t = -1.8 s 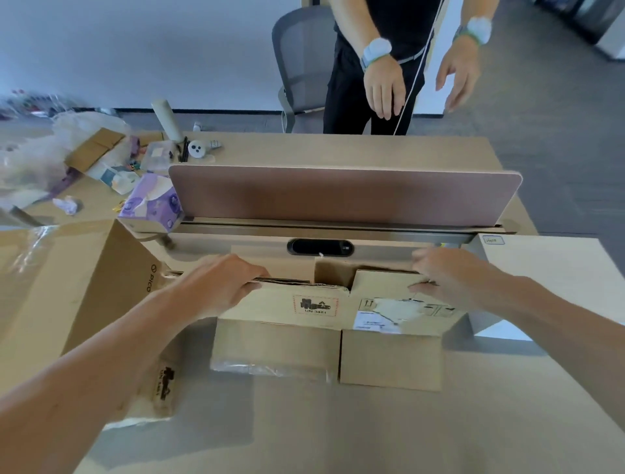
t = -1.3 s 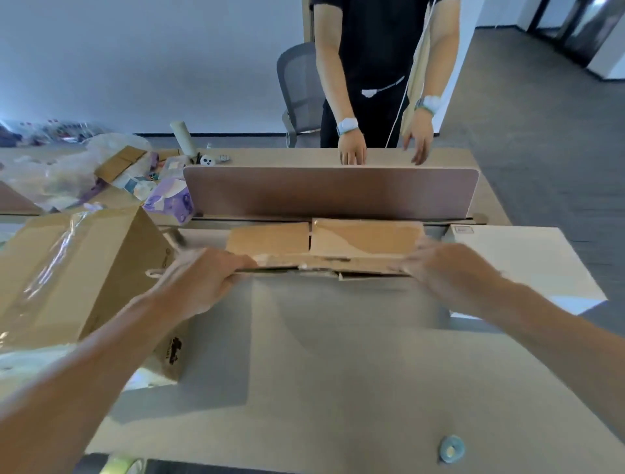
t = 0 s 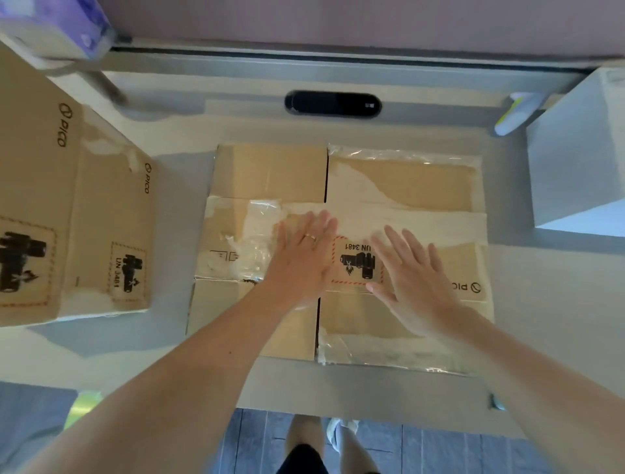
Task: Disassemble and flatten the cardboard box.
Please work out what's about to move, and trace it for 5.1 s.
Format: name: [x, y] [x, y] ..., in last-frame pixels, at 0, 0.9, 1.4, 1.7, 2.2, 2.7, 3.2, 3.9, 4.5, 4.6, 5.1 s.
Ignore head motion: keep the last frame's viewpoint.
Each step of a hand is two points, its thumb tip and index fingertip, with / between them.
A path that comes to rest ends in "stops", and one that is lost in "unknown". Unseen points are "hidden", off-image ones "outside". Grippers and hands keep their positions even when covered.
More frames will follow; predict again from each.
worn PICO cardboard box with open flaps: [340, 256] [338, 253] [341, 257] [321, 245] [324, 265] [331, 278] [335, 296] outside hidden hidden hidden
left hand: [335, 260]/[332, 217] [273, 236]/[253, 195] [357, 214]/[361, 172] [321, 196]/[308, 159] [314, 223]/[290, 186] [309, 206]/[289, 173] [262, 223]/[243, 221] outside unknown
right hand: [367, 280]/[378, 232] [406, 248]/[434, 213] [405, 243]/[429, 207] [405, 280]/[431, 246] [415, 246]/[459, 216] [376, 255]/[401, 202] [410, 253]/[431, 251] [376, 321]/[382, 314] unknown

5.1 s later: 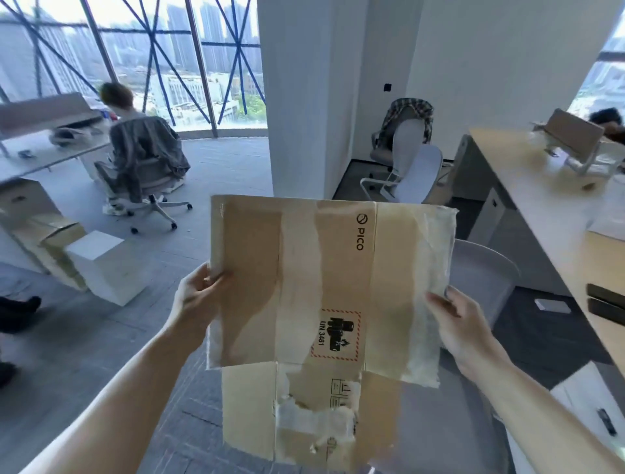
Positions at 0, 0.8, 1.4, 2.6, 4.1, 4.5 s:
worn PICO cardboard box with open flaps: [327, 332] [251, 199] [220, 153] [258, 109] [283, 211] [288, 219]
left hand: [234, 278]/[231, 269] [197, 177]/[196, 174] [181, 141]/[183, 138] [253, 107]/[252, 106] [276, 205]/[276, 206] [280, 209]/[279, 209]
right hand: [426, 294]/[418, 299] [315, 185]/[311, 190] [268, 145]/[270, 152] [277, 105]/[286, 109] [297, 210]/[297, 209] [304, 212]/[303, 213]

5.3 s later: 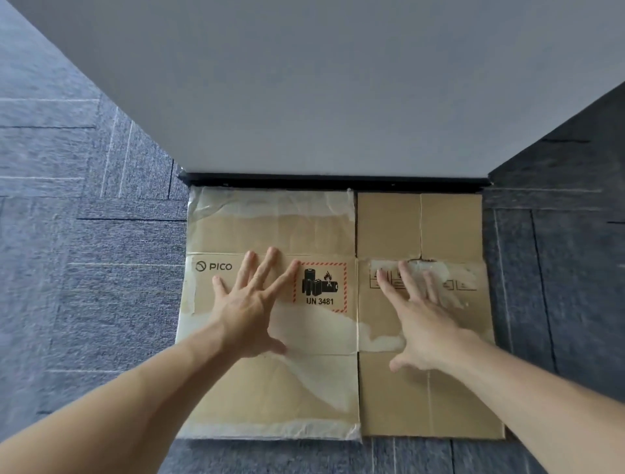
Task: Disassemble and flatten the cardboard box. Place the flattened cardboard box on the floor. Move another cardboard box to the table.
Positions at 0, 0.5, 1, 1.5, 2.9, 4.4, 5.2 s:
worn PICO cardboard box with open flaps: [340, 313] [457, 378] [457, 378] [457, 378] hidden hidden hidden

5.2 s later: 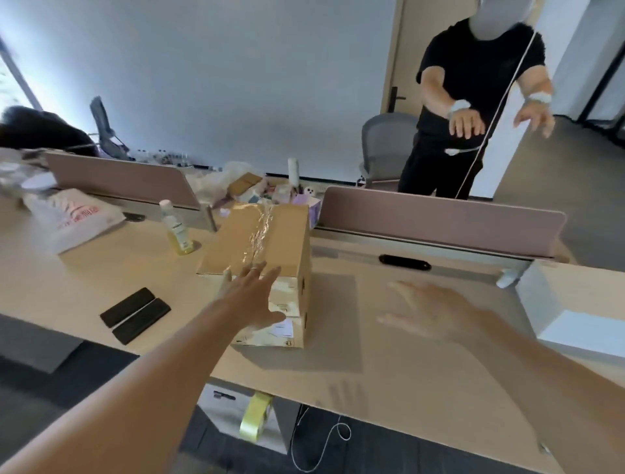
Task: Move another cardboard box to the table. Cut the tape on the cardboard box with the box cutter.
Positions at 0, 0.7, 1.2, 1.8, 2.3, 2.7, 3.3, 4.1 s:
taped brown cardboard box: [260, 252] [264, 254] [261, 251] [282, 250] [408, 250] [452, 319] [448, 336] [448, 336]
small light blue box cutter: [549, 439] [549, 439] [549, 439] [549, 439] [549, 439] [549, 439] [549, 439] [550, 415]
left hand: [286, 314]/[279, 263] [255, 284]/[274, 234] [215, 255]/[246, 229] [251, 225]/[244, 207] [382, 229]/[376, 215] [429, 305]/[426, 281] [481, 325]/[468, 301] [511, 351]/[499, 325]
right hand: [378, 315]/[389, 279] [271, 213]/[279, 203] [287, 227]/[295, 204] [301, 235]/[324, 215] [436, 242]/[464, 222] [486, 319]/[501, 292] [546, 365]/[540, 353] [548, 412]/[555, 411]

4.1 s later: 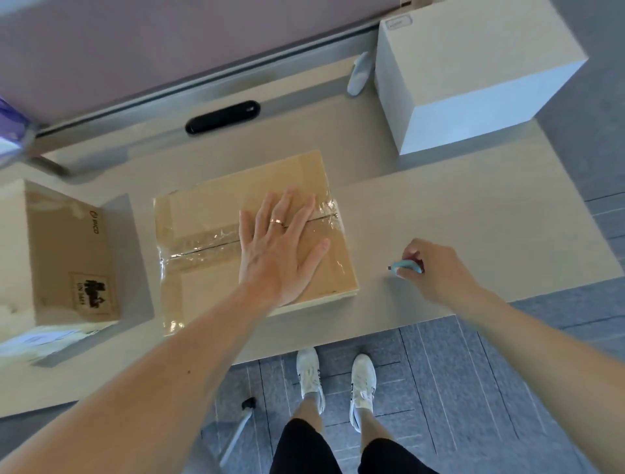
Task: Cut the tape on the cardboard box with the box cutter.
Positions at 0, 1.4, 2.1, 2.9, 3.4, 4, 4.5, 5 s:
small light blue box cutter: [405, 267] [351, 194] [353, 199] [374, 208] [365, 223] [376, 184] [321, 191] [145, 242]
left hand: [324, 236]/[311, 196] [318, 235]/[329, 183] [319, 235]/[328, 184] [311, 309]/[346, 250] [317, 299]/[345, 248] [304, 302]/[346, 252] [296, 197]/[299, 207] [135, 240]/[145, 237]
right hand: [400, 269]/[408, 264] [343, 193]/[343, 191] [343, 199]/[343, 199] [367, 207]/[366, 203] [358, 234]/[360, 212] [361, 191]/[376, 179] [316, 183]/[326, 182] [157, 221]/[169, 219]

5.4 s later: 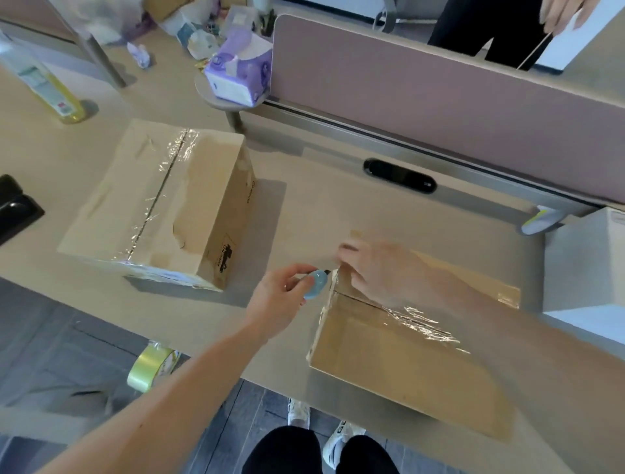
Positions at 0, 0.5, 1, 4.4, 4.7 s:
left hand: [309, 276]/[319, 273] [315, 276]/[326, 272] [316, 271]/[329, 271] [324, 293]/[327, 277] [326, 287]/[326, 273]
right hand: [352, 269]/[338, 261] [335, 253]/[341, 261] [337, 268]/[345, 263] unknown

